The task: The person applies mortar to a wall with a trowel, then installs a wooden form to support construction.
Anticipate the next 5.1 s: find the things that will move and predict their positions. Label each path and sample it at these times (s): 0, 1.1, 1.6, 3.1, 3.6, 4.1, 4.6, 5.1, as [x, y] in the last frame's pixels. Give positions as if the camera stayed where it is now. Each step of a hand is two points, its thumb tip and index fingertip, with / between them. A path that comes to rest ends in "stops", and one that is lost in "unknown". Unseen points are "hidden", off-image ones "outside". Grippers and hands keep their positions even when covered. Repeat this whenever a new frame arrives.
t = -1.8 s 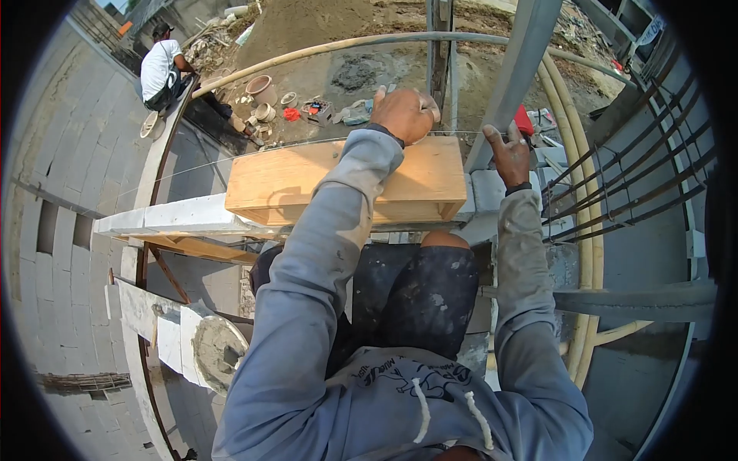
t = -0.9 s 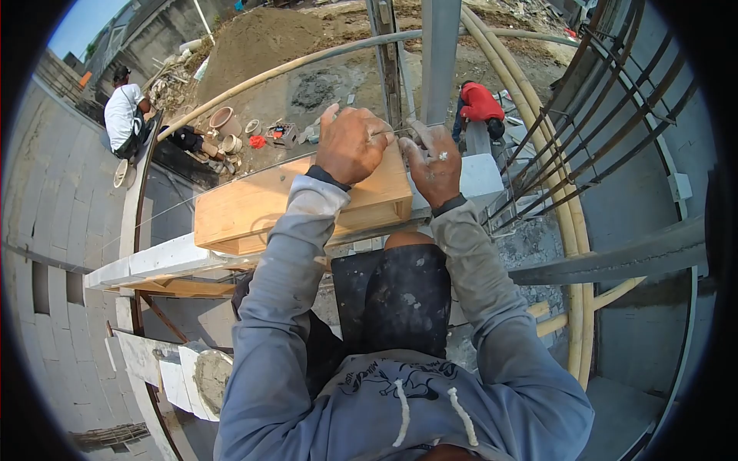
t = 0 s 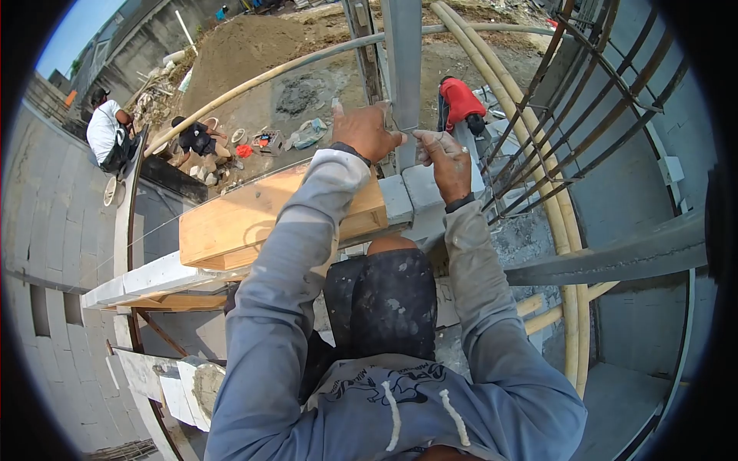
wooden box form: [277, 217] [277, 217] [277, 217] [277, 217] [277, 217] [293, 209] [295, 209] [291, 213]
left hand: [401, 135]/[384, 106] [407, 130]/[385, 121] [408, 130]/[384, 122] [402, 131]/[381, 124] [168, 229]/[164, 218] [229, 275]/[214, 265] [230, 262]/[225, 260] [226, 261]/[225, 263]
right hand: [427, 137]/[418, 136] [420, 114]/[431, 107] [424, 114]/[418, 110] [411, 119]/[407, 108] [394, 199]/[403, 170] [382, 236]/[378, 190] [389, 235]/[380, 186] [390, 231]/[383, 193]

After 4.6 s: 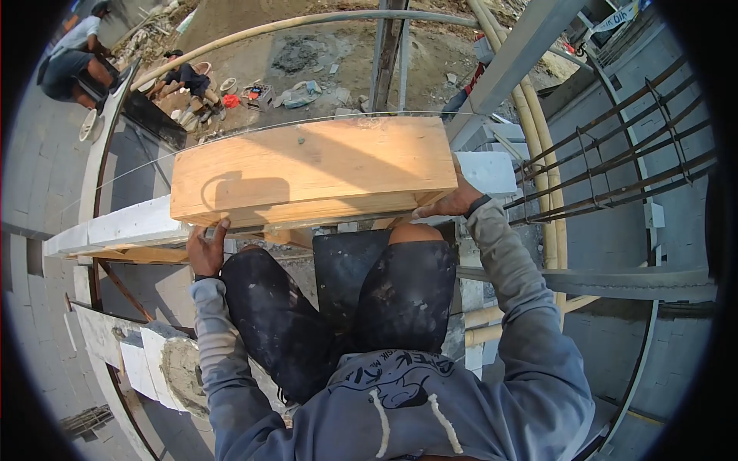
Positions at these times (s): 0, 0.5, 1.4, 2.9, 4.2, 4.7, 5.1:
right hand: [420, 220]/[417, 165] [420, 215]/[416, 173] [430, 203]/[427, 156] [428, 186]/[422, 164] [429, 212]/[426, 176] [422, 213]/[419, 181] [420, 206]/[416, 179]

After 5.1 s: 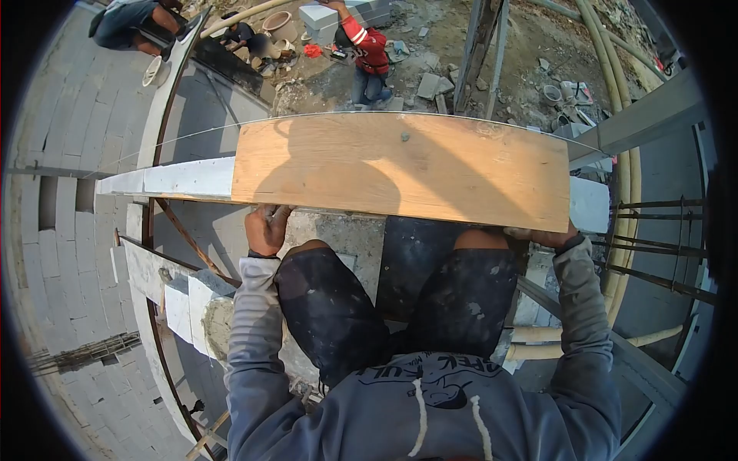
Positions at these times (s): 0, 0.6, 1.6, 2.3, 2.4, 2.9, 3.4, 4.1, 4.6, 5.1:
right hand: [513, 228]/[515, 194] [508, 230]/[512, 187] [514, 231]/[518, 182] [512, 235]/[514, 198] [511, 233]/[514, 197] [509, 233]/[511, 194] [514, 231]/[524, 173] [513, 233]/[528, 171] [510, 235]/[515, 187] [510, 236]/[520, 185]

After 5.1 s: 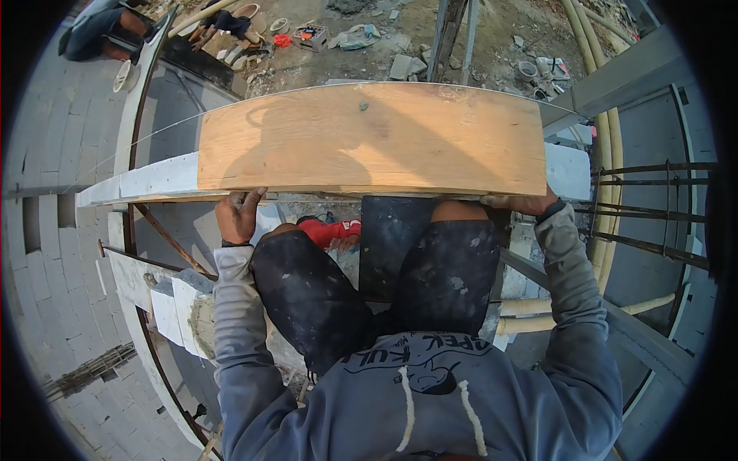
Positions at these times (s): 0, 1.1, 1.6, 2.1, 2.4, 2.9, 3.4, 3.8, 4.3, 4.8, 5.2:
wooden box form: [374, 139] [364, 143] [363, 140] [359, 135] [357, 136] [342, 153] [347, 150] [333, 160] [306, 168] [303, 165] [300, 165]
left hand: [263, 187]/[254, 192] [260, 189]/[252, 191] [259, 191]/[252, 190] [260, 192]/[252, 191] [255, 192]/[247, 188] [179, 183]/[187, 167] [206, 163]/[208, 145] [213, 158]/[214, 148] stops
right hand: [488, 207]/[495, 154] [487, 203]/[488, 163] [488, 201]/[491, 165] [483, 200]/[489, 165] [483, 200]/[491, 164] [533, 204]/[539, 195] [562, 39]/[546, 118] [467, 83]/[471, 133] [262, 138]/[305, 181] [211, 140]/[243, 172] [197, 129]/[226, 155]

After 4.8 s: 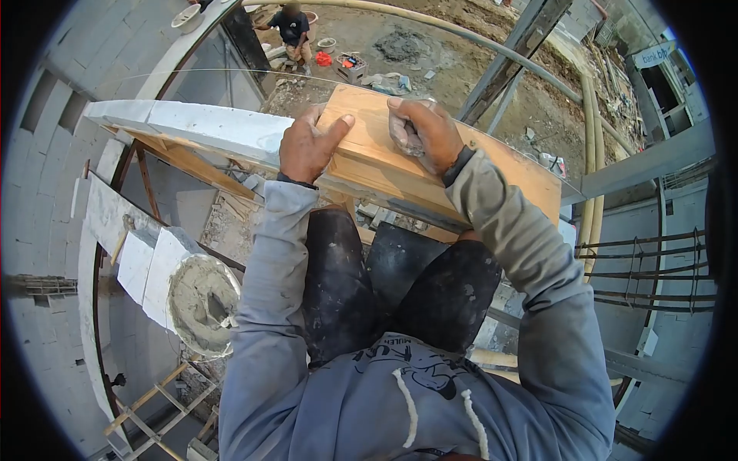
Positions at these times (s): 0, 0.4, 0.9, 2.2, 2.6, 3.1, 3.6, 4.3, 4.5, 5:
left hand: [347, 123]/[332, 113] [350, 120]/[331, 113] [349, 119]/[330, 113] [350, 118]/[333, 112] [350, 118]/[337, 112] [349, 118]/[333, 113] [349, 116]/[334, 110] [337, 116]/[324, 120] [311, 145]/[300, 142] [300, 168]/[291, 167]
right hand: [396, 104]/[402, 139] [383, 89]/[386, 121] [390, 95]/[393, 127] [440, 100]/[441, 133] [484, 87]/[472, 122] [506, 111]/[488, 138] [419, 108]/[417, 137] [587, 205]/[593, 192] [585, 199]/[583, 185] [583, 189]/[578, 177]

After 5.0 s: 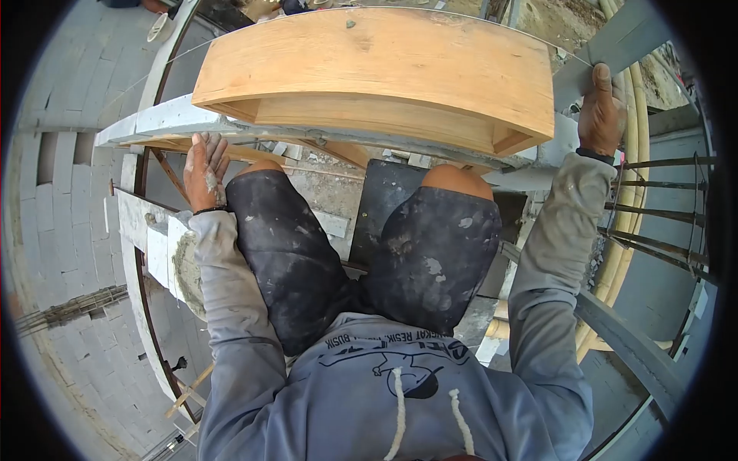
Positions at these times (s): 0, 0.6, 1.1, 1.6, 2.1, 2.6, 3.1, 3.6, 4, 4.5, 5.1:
left hand: [193, 138]/[207, 135] [203, 135]/[211, 132] [203, 132]/[214, 128] [204, 132]/[214, 129] [201, 134]/[215, 130] [224, 135]/[237, 137] [179, 321]/[179, 309] [162, 404]/[178, 411] [144, 418]/[157, 416] [222, 425]/[223, 420] [84, 341]/[92, 341]
right hand: [604, 68]/[595, 55] [605, 67]/[598, 53] [604, 71]/[597, 55] [606, 72]/[598, 56] [628, 94]/[629, 82] [546, 188]/[549, 184] [530, 271]/[516, 268] [68, 160]/[77, 161] [52, 221]/[69, 206] [64, 212]/[74, 208] [44, 213]/[50, 204]

